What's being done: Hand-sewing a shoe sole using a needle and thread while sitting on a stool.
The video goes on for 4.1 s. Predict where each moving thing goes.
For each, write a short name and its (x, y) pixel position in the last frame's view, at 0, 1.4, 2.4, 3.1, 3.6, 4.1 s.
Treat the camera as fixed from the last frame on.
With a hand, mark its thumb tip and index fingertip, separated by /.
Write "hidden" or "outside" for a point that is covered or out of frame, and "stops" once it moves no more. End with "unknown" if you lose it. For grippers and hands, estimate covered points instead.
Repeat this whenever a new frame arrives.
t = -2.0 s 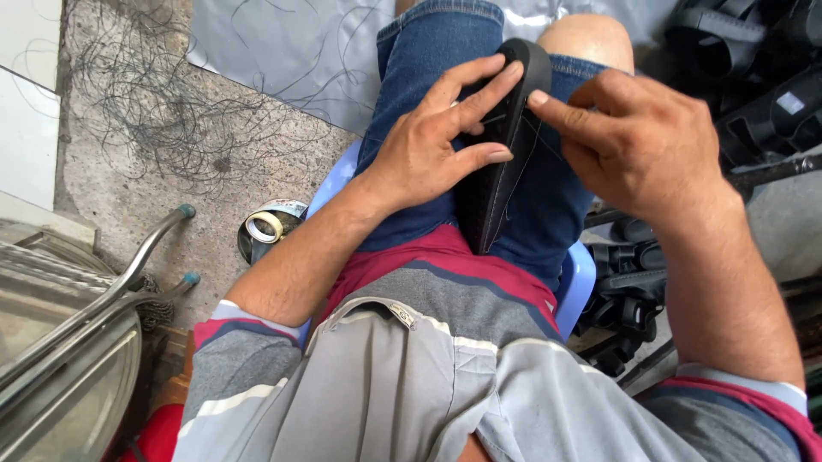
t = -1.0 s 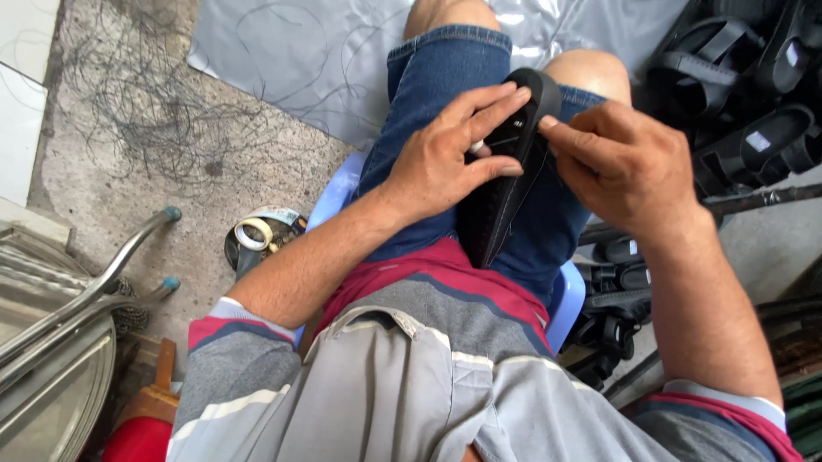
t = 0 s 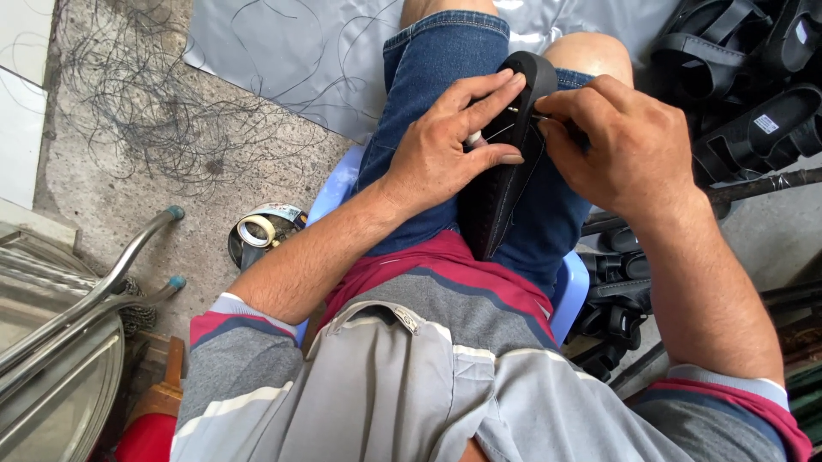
thin sewing thread: (501, 132) (543, 149) (545, 148) (409, 136) (404, 136) (498, 129)
left hand: (517, 158)/(519, 83) (521, 155)/(562, 83) (511, 156)/(516, 115) (508, 157)/(514, 127) (507, 157)/(510, 124) (476, 144)/(481, 128)
right hand: (550, 114)/(547, 102) (620, 140)/(585, 100) (584, 129)/(554, 111) (573, 123)/(544, 110) (554, 111)/(540, 114) (545, 129)/(551, 101)

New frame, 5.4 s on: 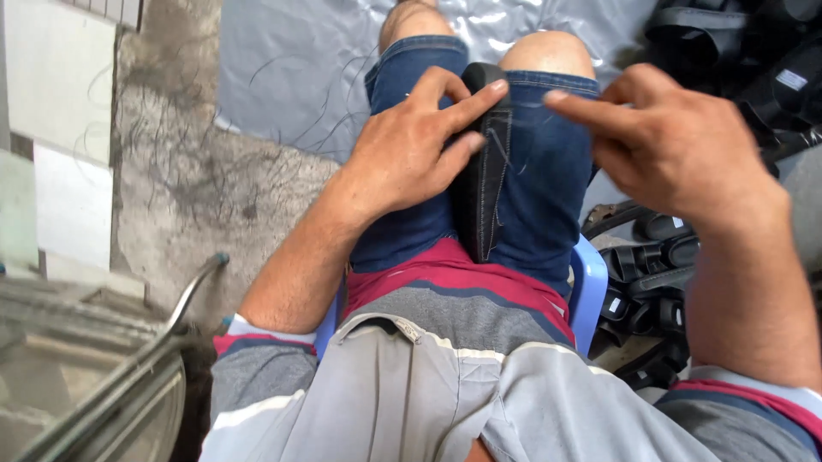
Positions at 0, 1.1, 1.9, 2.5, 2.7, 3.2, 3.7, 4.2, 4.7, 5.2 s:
sewing awl: hidden (519, 139) (535, 114) (530, 108) (587, 110) (505, 114) (501, 111) (501, 112) (499, 107) (508, 110)
thin sewing thread: (516, 135) (498, 141) (503, 131) (520, 119) (526, 115) (466, 125) (465, 124) (465, 124) (469, 126) (459, 131)
left hand: (476, 141)/(502, 80) (483, 167)/(488, 160) (437, 177)/(456, 190) (451, 144)/(478, 102) (336, 101)/(349, 139) (476, 153)/(482, 78) (476, 151)/(478, 79) (483, 145)/(480, 74) (489, 145)/(484, 76) (429, 148)/(433, 144)
right hand: (598, 139)/(553, 95) (505, 153)/(522, 147) (516, 110)/(522, 99) (511, 99)/(517, 92) (564, 149)/(569, 91) (548, 114)/(506, 104) (547, 117)/(501, 102) (537, 108)/(505, 102) (517, 99)/(505, 98) (512, 109)/(509, 94)

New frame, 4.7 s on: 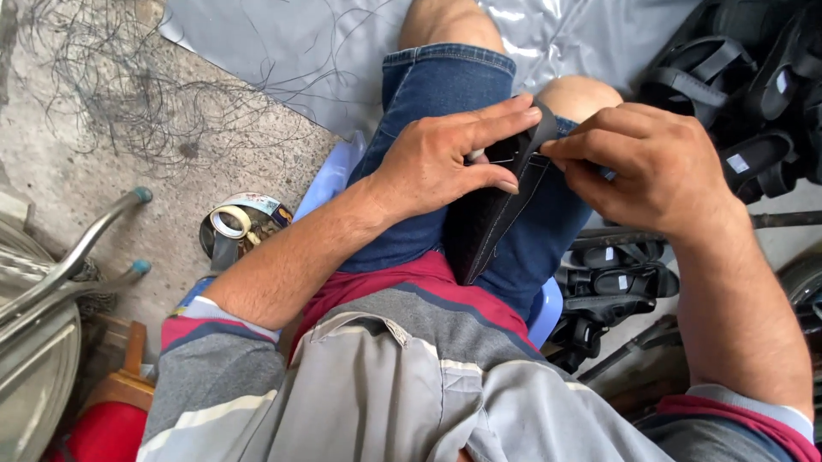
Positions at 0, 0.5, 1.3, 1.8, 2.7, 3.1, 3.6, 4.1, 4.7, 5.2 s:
black sandal: (495, 193) (506, 197) (505, 202) (511, 212) (504, 202) (498, 198) (498, 198) (498, 198) (500, 202) (500, 204)
sewing awl: (541, 154) (550, 162) (545, 166) (593, 154) (693, 130) (586, 151) (590, 143) (609, 135) (545, 173) (540, 169)
thin sewing thread: (501, 162) (494, 168) (553, 177) (594, 184) (553, 177) (538, 180) (541, 170) (496, 157) (503, 159) (509, 159)
left hand: (514, 185)/(535, 117) (458, 178)/(461, 171) (481, 177)/(556, 128) (560, 179)/(565, 166) (509, 197)/(518, 191) (466, 172)/(477, 160) (503, 215)/(520, 135) (458, 161)/(486, 135) (502, 191)/(550, 119) (515, 191)/(551, 122)
right hand: (561, 152)/(551, 149) (555, 162)/(557, 146) (561, 185)/(545, 146) (636, 184)/(620, 127) (678, 142)/(718, 93) (555, 148)/(564, 140) (546, 133)/(555, 128) (576, 143)/(593, 131) (578, 190)/(552, 168) (568, 187)/(546, 166)

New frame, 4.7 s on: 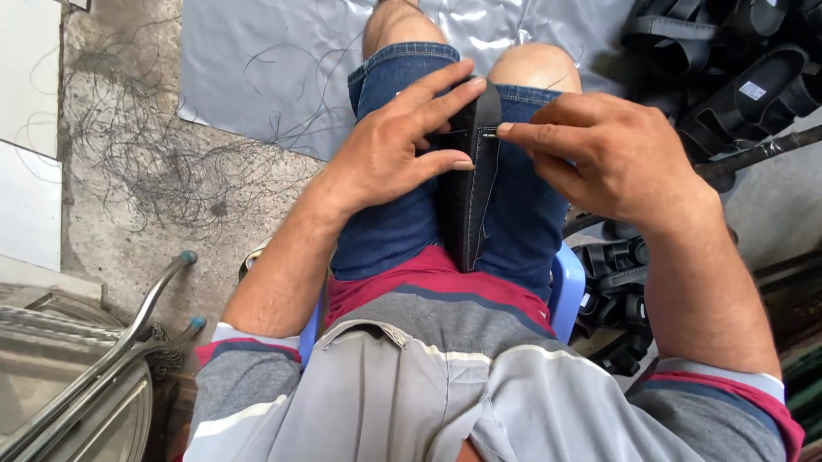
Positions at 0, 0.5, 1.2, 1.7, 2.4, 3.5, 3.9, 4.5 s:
sewing awl: (497, 136) (495, 135) (479, 139) (497, 137) (499, 139) (516, 116) (513, 121) (589, 144)
thin sewing thread: (453, 132) (459, 131) (443, 137) (449, 136) (464, 140) (494, 128) (487, 131) (458, 144)
left hand: (465, 164)/(480, 83) (477, 161)/(484, 85) (465, 163)/(472, 91) (433, 151)/(433, 143) (456, 157)/(482, 114) (480, 102)/(474, 97) (443, 146)/(450, 116) (466, 185)/(461, 114)
right hand: (535, 144)/(500, 129) (527, 144)/(500, 130) (501, 139)/(486, 134) (499, 143)/(500, 119) (503, 146)/(495, 119) (537, 89)/(509, 84) (517, 117)/(521, 116) (551, 167)/(548, 166)

